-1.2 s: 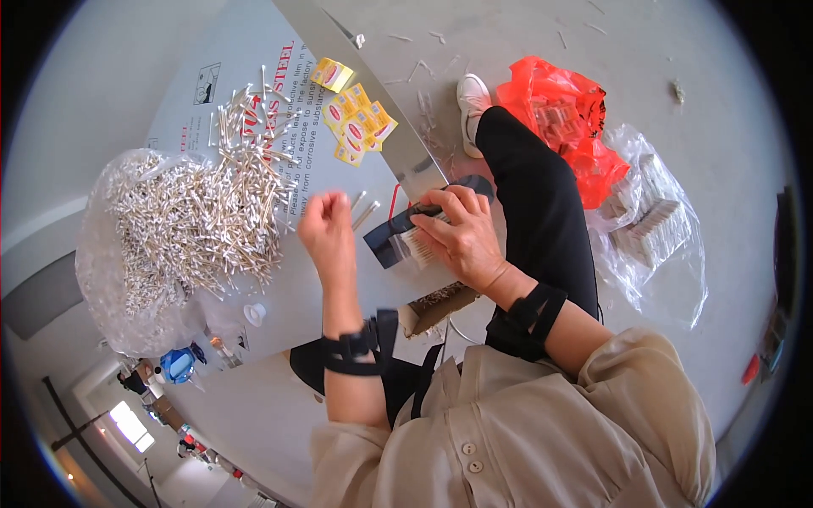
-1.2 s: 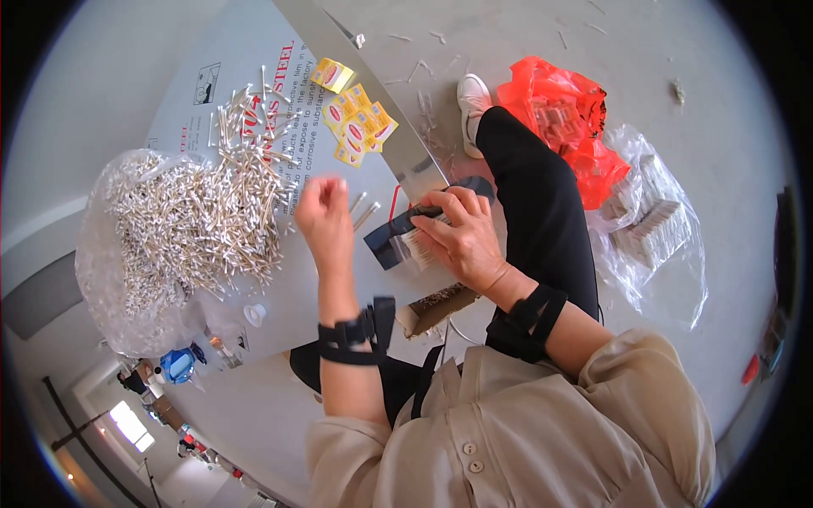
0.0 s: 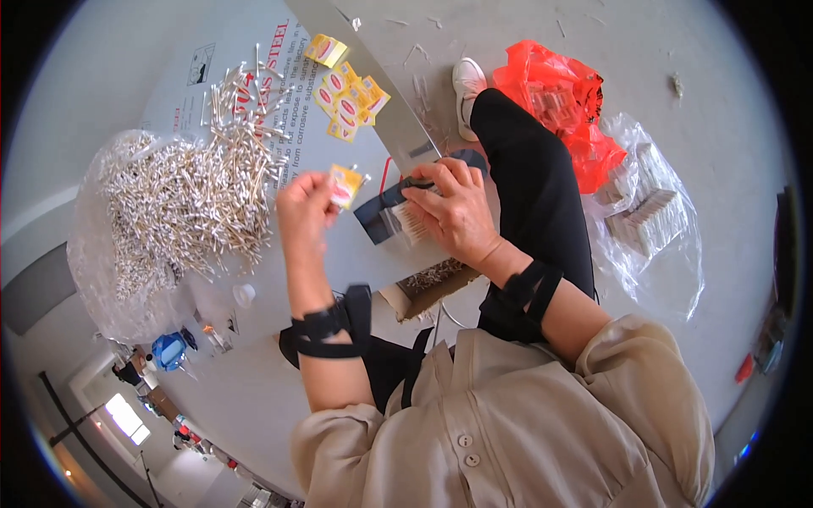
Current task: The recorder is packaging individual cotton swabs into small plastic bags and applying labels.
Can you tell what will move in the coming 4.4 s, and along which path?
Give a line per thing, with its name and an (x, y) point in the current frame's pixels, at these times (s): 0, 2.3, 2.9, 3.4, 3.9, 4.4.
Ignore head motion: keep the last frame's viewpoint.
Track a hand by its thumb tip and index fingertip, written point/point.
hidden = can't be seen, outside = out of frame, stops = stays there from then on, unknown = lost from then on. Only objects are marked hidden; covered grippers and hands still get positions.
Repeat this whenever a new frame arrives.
yellow paper label: (344, 185) (401, 233) (397, 242) stops
left hand: (328, 177)/(330, 184) (392, 218)/(394, 220) (391, 226)/(390, 224) stops

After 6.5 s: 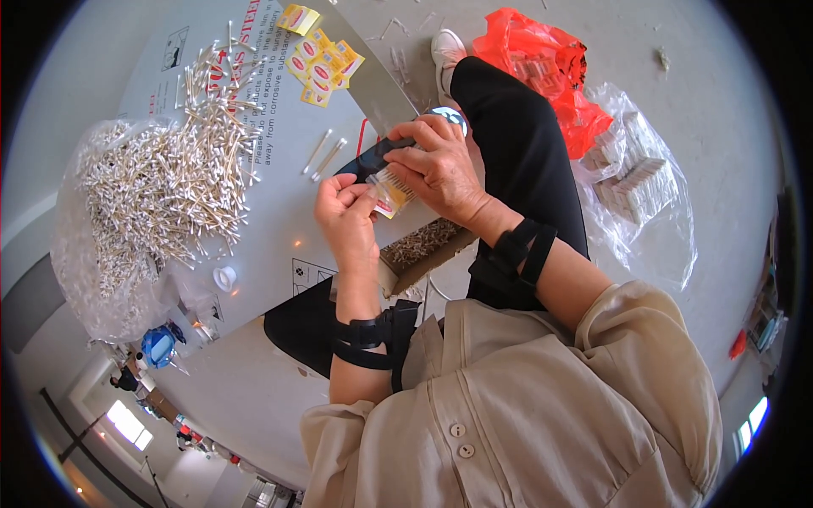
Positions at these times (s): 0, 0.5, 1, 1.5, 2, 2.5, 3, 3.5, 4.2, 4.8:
small clear bag of cotton swabs: (391, 188) (393, 189) (394, 187) (396, 185) (398, 175) (402, 175) (401, 174) (396, 175) (375, 197) (375, 205)
yellow paper label: (390, 201) (392, 199) (395, 197) (400, 192) (395, 186) (399, 184) (399, 180) (392, 179) (373, 204) (371, 213)
left hand: (376, 189)/(357, 177) (381, 187)/(362, 172) (381, 193)/(380, 196) (386, 190)/(385, 195) (378, 187)/(379, 193) (384, 189)/(385, 195) (387, 193)/(387, 202) (377, 190)/(377, 192) (362, 213)/(357, 216) (354, 219)/(352, 217)
right hand: (399, 173)/(393, 161) (398, 173)/(394, 162) (407, 164)/(396, 154) (410, 161)/(398, 152) (420, 168)/(404, 126) (415, 147)/(403, 115) (420, 144)/(403, 112) (431, 181)/(394, 141) (387, 214)/(369, 174) (395, 220)/(367, 190)

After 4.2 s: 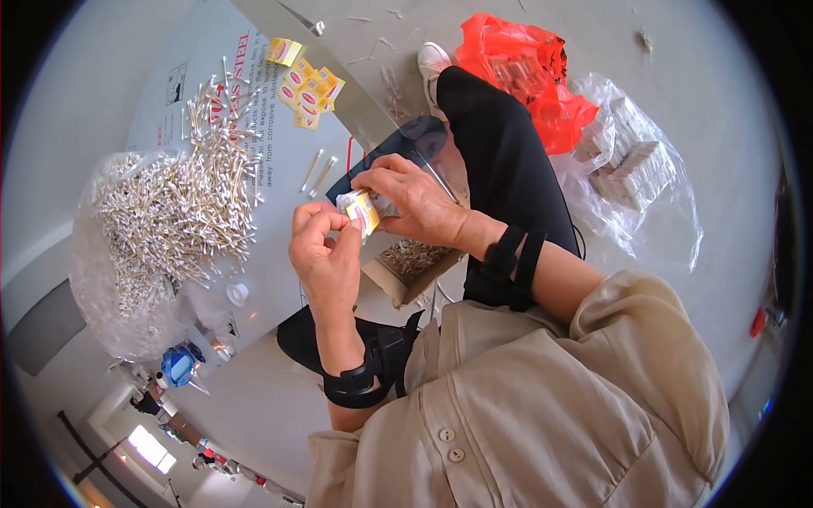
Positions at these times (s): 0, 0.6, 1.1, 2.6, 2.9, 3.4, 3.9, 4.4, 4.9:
left hand: (353, 223)/(349, 226) (347, 230)/(345, 228) (359, 235)/(357, 229) (362, 233)/(348, 219) (361, 235)/(351, 222) (356, 228)/(346, 216) (335, 225)/(339, 233) (357, 224)/(343, 213) (368, 215)/(360, 208)
right hand: (380, 223)/(358, 187) (388, 229)/(359, 202) (390, 229)/(380, 208) (389, 227)/(374, 211) (387, 229)/(374, 212) (379, 227)/(370, 203) (388, 219)/(368, 189) (381, 217)/(365, 201) (377, 210)/(371, 203)

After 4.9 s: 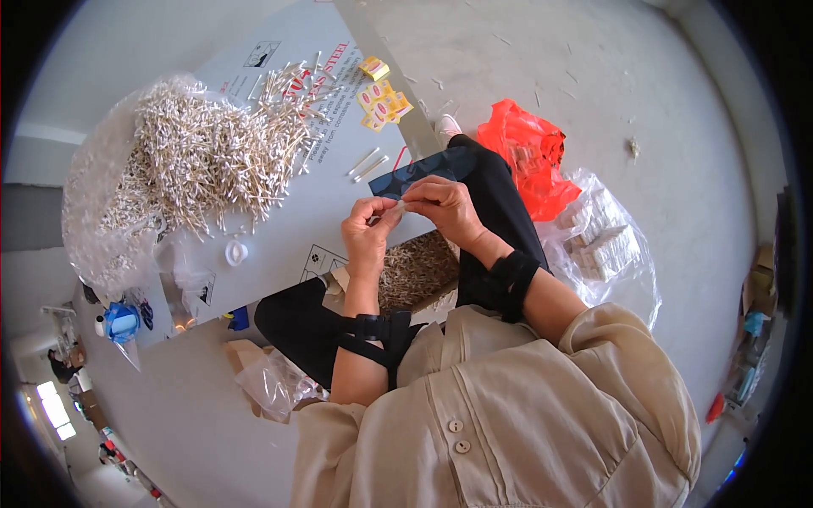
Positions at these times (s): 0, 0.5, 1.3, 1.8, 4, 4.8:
small clear bag of cotton swabs: (398, 210) (404, 204) (404, 205) (401, 210) (407, 220) (397, 230)
left hand: (399, 210)/(393, 202) (406, 207)/(401, 201) (393, 203)/(392, 200) (370, 219)/(368, 210) (406, 240)/(397, 222) (411, 222)/(402, 219)
right hand: (409, 206)/(406, 199) (411, 204)/(412, 197) (412, 201)/(415, 197) (419, 201)/(422, 197) (406, 202)/(392, 206) (410, 215)/(398, 225)

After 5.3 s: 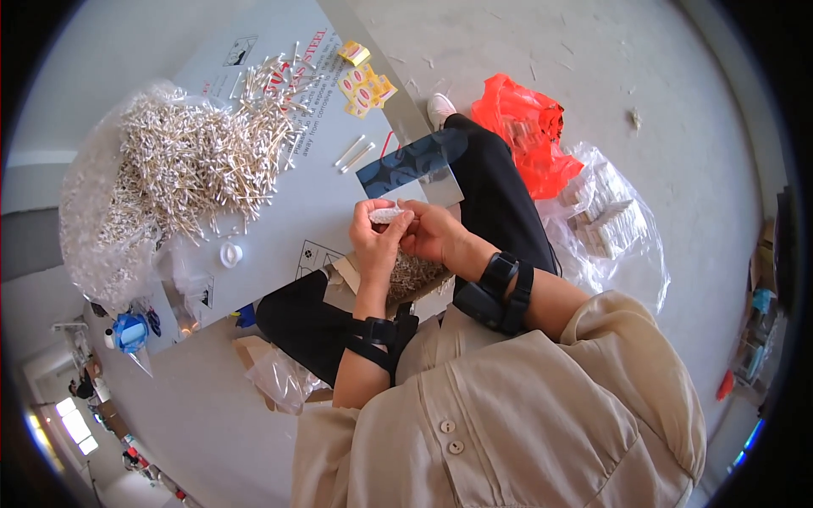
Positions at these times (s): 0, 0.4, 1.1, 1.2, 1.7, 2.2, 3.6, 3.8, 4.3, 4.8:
small clear bag of cotton swabs: (389, 216) (385, 202) (376, 243) (375, 240) (383, 230) (386, 227) (404, 302) (408, 290) (393, 221) (383, 202)
yellow paper label: hidden (390, 210) hidden hidden hidden (392, 229) hidden hidden hidden hidden
left hand: (408, 209)/(390, 205) (370, 215)/(362, 194) (411, 246)/(383, 222) (412, 246)/(384, 222) (400, 245)/(371, 217) (348, 238)/(340, 203) (432, 305)/(402, 297) (439, 299)/(409, 280) (398, 230)/(385, 212) (382, 203)/(380, 191)
right hand: (401, 198)/(390, 207) (391, 209)/(380, 202) (392, 249)/(379, 220) (392, 249)/(381, 220) (395, 240)/(386, 218) (395, 224)/(385, 215) (420, 299)/(406, 281) (423, 289)/(409, 270) (404, 228)/(396, 212) (390, 194)/(390, 193)

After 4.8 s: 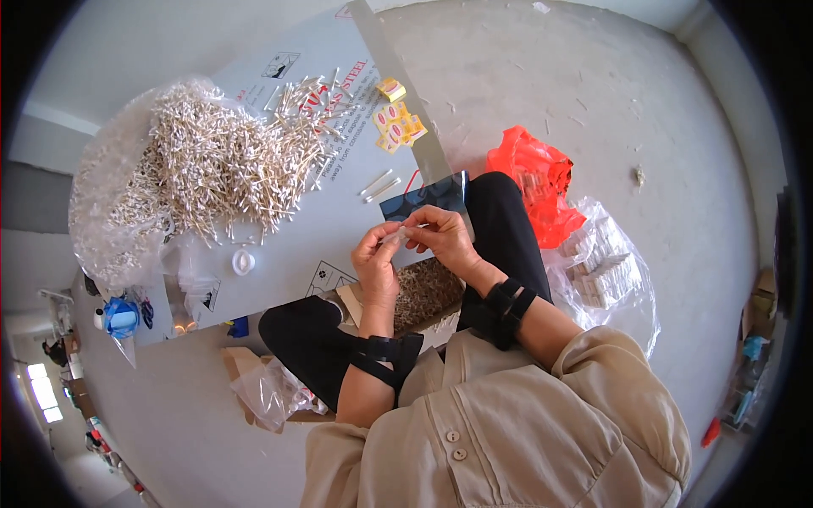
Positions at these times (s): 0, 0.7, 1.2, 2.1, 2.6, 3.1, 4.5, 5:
small clear bag of cotton swabs: (399, 236) (399, 240) (453, 196) (464, 227) hidden hidden hidden hidden
small empty clear plastic bag: hidden hidden hidden hidden (206, 267) (293, 285) (378, 239) (366, 254)
left hand: (397, 237)/(397, 226) (392, 245)/(394, 240) (348, 256)/(347, 252) (225, 280)/(219, 283) (229, 270)/(217, 275) (288, 289)/(286, 289) (253, 253)/(252, 250) (345, 247)/(350, 247)
right hand: (406, 230)/(406, 228) (403, 243)/(409, 236) (479, 197)/(478, 192) (472, 217)/(474, 215) (438, 252)/(440, 249) (389, 282)/(364, 241) (386, 251)/(394, 256) (378, 255)/(387, 259)

